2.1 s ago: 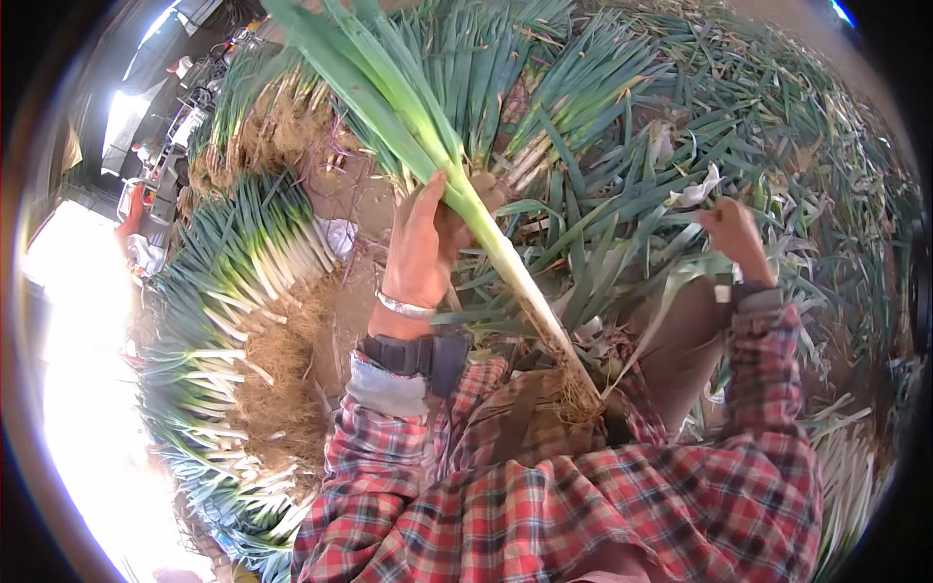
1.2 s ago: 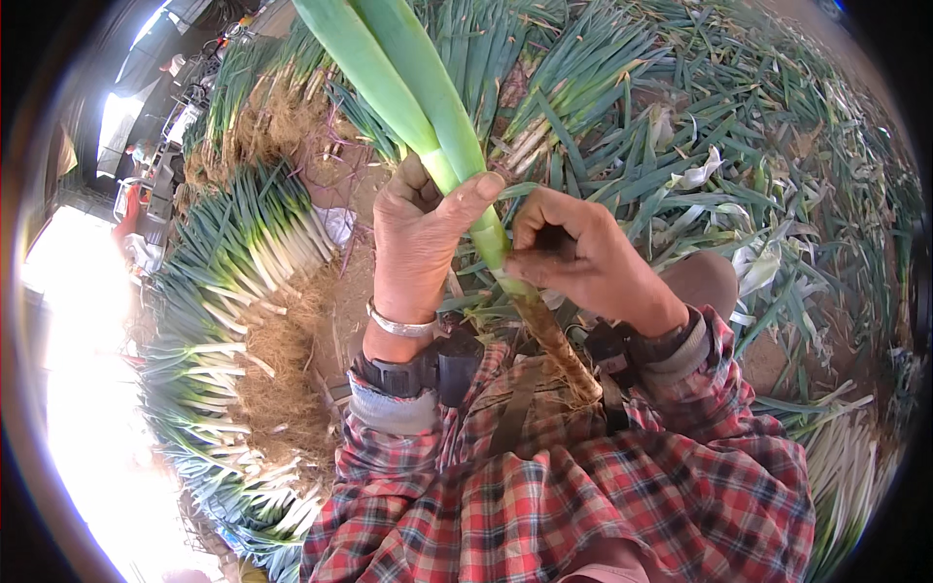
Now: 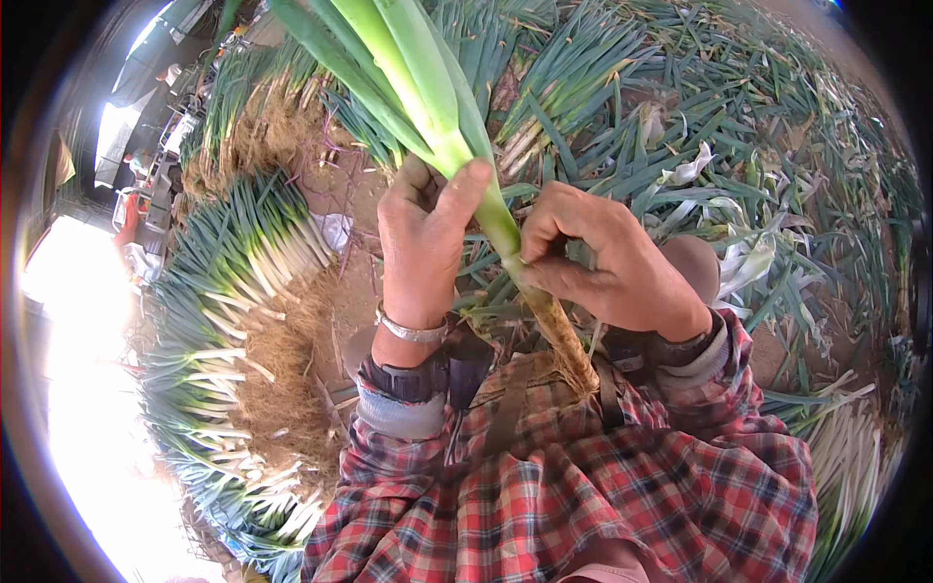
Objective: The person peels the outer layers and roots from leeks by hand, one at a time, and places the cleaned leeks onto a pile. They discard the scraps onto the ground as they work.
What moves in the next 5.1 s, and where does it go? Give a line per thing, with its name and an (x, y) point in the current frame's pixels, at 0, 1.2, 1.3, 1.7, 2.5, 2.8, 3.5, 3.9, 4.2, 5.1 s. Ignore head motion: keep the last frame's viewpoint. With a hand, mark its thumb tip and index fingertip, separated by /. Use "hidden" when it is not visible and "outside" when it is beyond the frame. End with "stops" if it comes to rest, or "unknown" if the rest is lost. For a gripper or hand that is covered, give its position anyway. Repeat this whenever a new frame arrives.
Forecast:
leek: (475, 187) (230, 257) (233, 252) (236, 278) (250, 286) (283, 264) (318, 258) (322, 277) (326, 280) (219, 290)
left hand: (471, 156)/(461, 165) (181, 241)/(188, 237) (174, 243)/(182, 234) (163, 288)/(184, 271) (175, 302)/(202, 273) (190, 276)/(242, 232) (242, 257)/(287, 209) (215, 271)/(263, 228) (215, 274)/(260, 232) (125, 286)/(146, 268)
right hand: (526, 264)/(534, 240) (402, 296)/(414, 264) (406, 299)/(420, 270) (405, 277)/(418, 243) (509, 234)/(512, 216) (394, 321)/(382, 284) (386, 272)/(398, 252) (460, 234)/(459, 240) (415, 300)/(423, 288) (496, 296)/(486, 241)

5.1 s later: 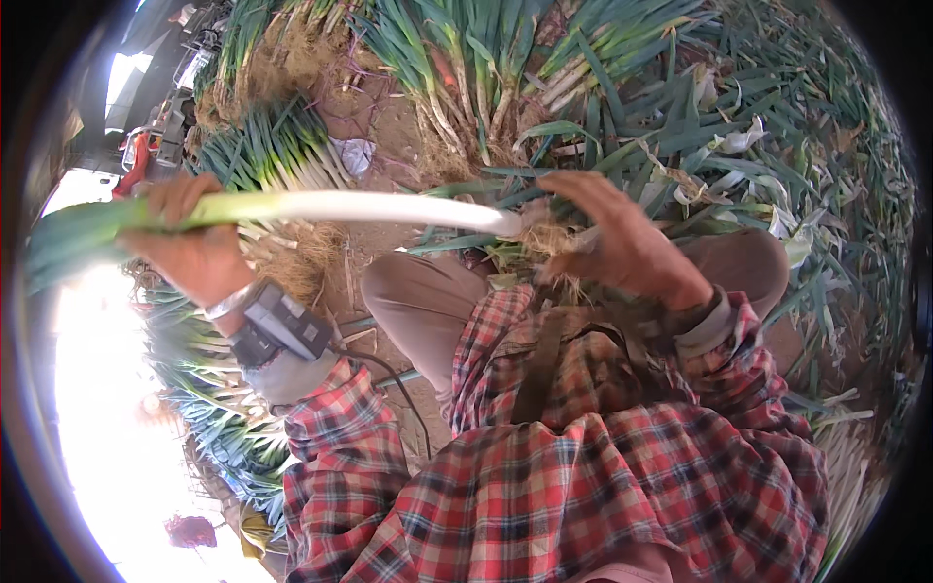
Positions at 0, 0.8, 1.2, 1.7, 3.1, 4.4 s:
leek: (226, 208) (232, 183) (370, 207) (230, 231) hidden hidden
leek: hidden hidden hidden hidden (516, 80) (469, 81)
left hand: (117, 213)/(141, 189) (214, 175)/(199, 173) (219, 267)/(241, 222) (126, 278)/(101, 283) (434, 119)/(444, 117) (468, 86)/(470, 73)
right hand: (549, 237)/(546, 173) (593, 218)/(582, 170) (691, 213)/(686, 193) (494, 243)/(487, 219) (502, 116)/(508, 121) (511, 189)/(500, 167)

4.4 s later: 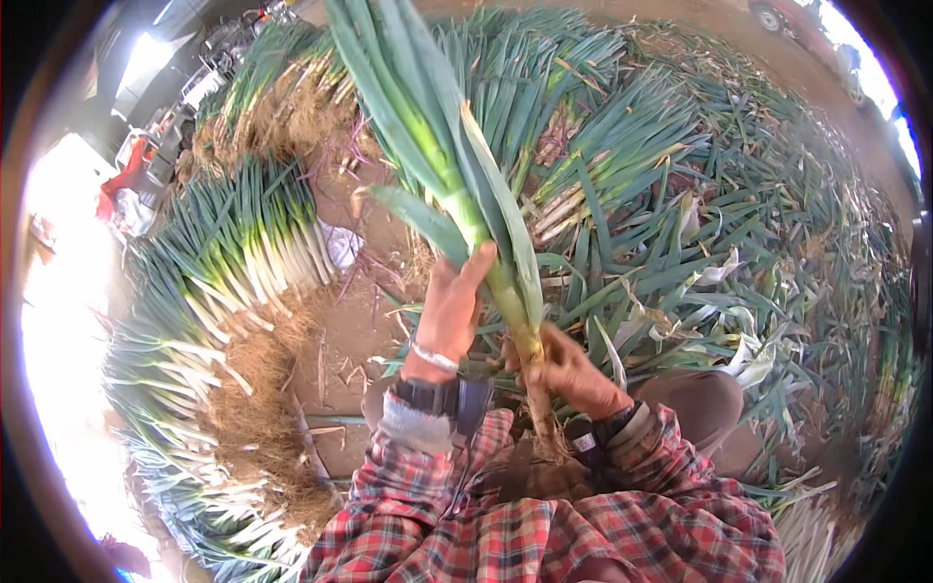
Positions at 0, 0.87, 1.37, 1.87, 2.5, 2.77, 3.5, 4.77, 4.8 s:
leek: (474, 226) (491, 232) (509, 236) (524, 220) (480, 221) (442, 227) (293, 302) (465, 278) (466, 278)
outer leek leaves with dry tip: hidden hidden hidden hidden (568, 296) (634, 333) (784, 282) hidden hidden
left hand: (487, 261)/(488, 241) (510, 267)/(507, 256) (529, 295)/(533, 279) (532, 319)/(522, 299) (494, 241)/(491, 233) (454, 240)/(453, 224) (245, 250)/(259, 254) (466, 303)/(475, 258) (469, 305)/(478, 261)
right hand: (517, 374)/(503, 341) (513, 304)/(526, 261) (539, 345)/(552, 313) (557, 333)/(570, 308) (537, 375)/(521, 345) (571, 365)/(563, 349) (780, 316)/(773, 303) (508, 386)/(523, 329) (509, 387)/(522, 329)

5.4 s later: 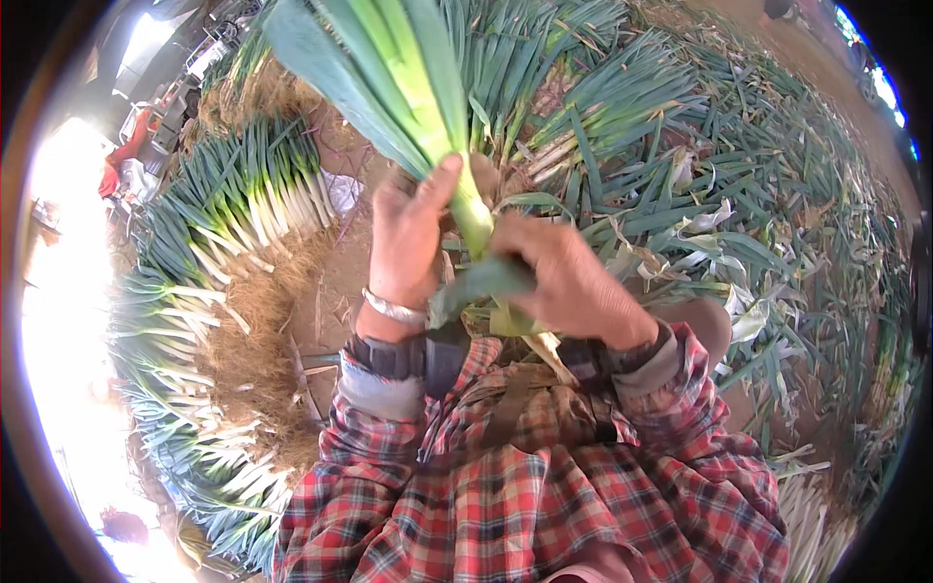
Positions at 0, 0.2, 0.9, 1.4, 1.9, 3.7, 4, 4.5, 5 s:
leek: (459, 187) (406, 178) (330, 212) (338, 238) (368, 215) (409, 227) (402, 216) (326, 229) (313, 248)
green outer leek leaf: (478, 283) (502, 342) (626, 241) hidden hidden hidden hidden hidden hidden
left hand: (443, 155)/(451, 144) (373, 140)/(384, 130) (282, 176)/(289, 171) (290, 198)/(293, 192) (316, 191)/(322, 166) (387, 194)/(382, 176) (384, 189)/(401, 182) (259, 193)/(291, 171) (229, 221)/(272, 191)
right hand: (486, 289)/(491, 257) (516, 343)/(521, 314) (627, 220)/(647, 168) (628, 259)/(624, 247) (444, 287)/(452, 257) (449, 290)/(455, 272) (447, 334)/(457, 318) (465, 291)/(464, 264) (505, 240)/(497, 241)

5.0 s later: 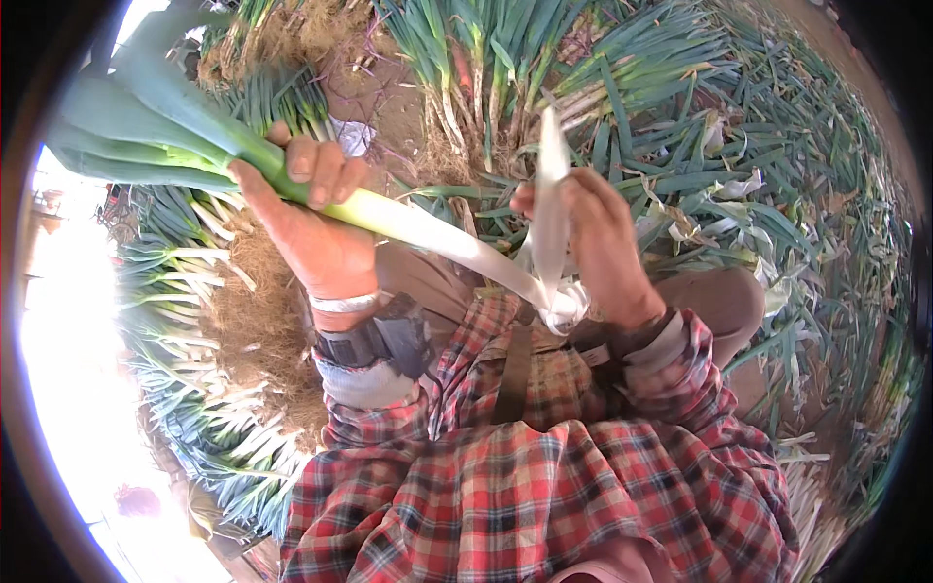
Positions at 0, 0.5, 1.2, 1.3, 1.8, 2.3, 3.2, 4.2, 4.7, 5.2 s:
leek: (321, 197) (271, 207) (278, 211) (266, 217) (300, 199) (317, 201) (308, 224) (249, 265) (291, 226) (338, 220)
white leek peel strip: hidden hidden hidden hidden hidden (548, 229) (698, 187) hidden hidden hidden
left hand: (218, 171)/(270, 131) (164, 210)/(193, 196) (164, 227)/(192, 210) (159, 234)/(185, 219) (165, 195)/(196, 185) (171, 178)/(227, 137) (233, 171)/(246, 206) (116, 294)/(145, 292) (164, 193)/(191, 217) (208, 194)/(234, 200)
right hand: (549, 190)/(538, 190) (699, 212)/(712, 182) (637, 228)/(635, 227) (684, 218)/(679, 225) (536, 229)/(536, 204) (582, 225)/(584, 222) (682, 195)/(667, 194) (657, 229)/(656, 186) (595, 257)/(613, 213) (587, 268)/(593, 231)

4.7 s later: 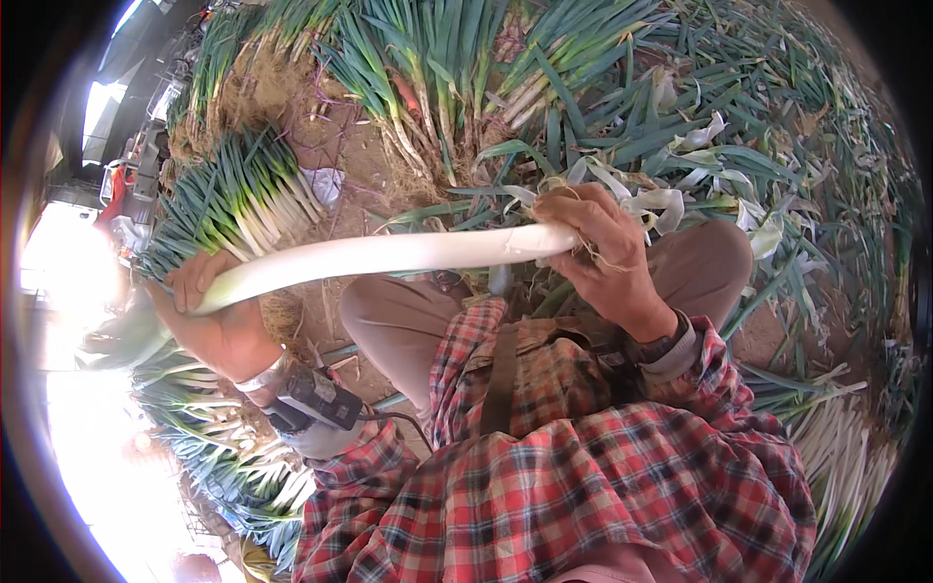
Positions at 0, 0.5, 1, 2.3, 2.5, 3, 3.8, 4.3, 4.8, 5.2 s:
leek: (241, 283) (288, 267) (298, 240) (273, 281) (263, 298) (244, 289) (310, 276) (216, 263) hidden hidden
left hand: (145, 276)/(171, 291) (185, 268)/(206, 269) (211, 216)/(235, 232) (161, 268)/(189, 307) (148, 308)/(180, 342) (182, 273)/(207, 282) (179, 364)/(163, 303) (74, 364)/(68, 304) (298, 418)/(301, 420) (243, 227)/(248, 227)
right hand: (537, 241)/(536, 193) (538, 253)/(533, 215) (560, 232)/(572, 216) (584, 215)/(584, 207) (622, 194)/(619, 199) (634, 186)/(634, 145) (636, 248)/(633, 225) (514, 242)/(518, 221) (291, 304)/(287, 287) (529, 169)/(531, 178)

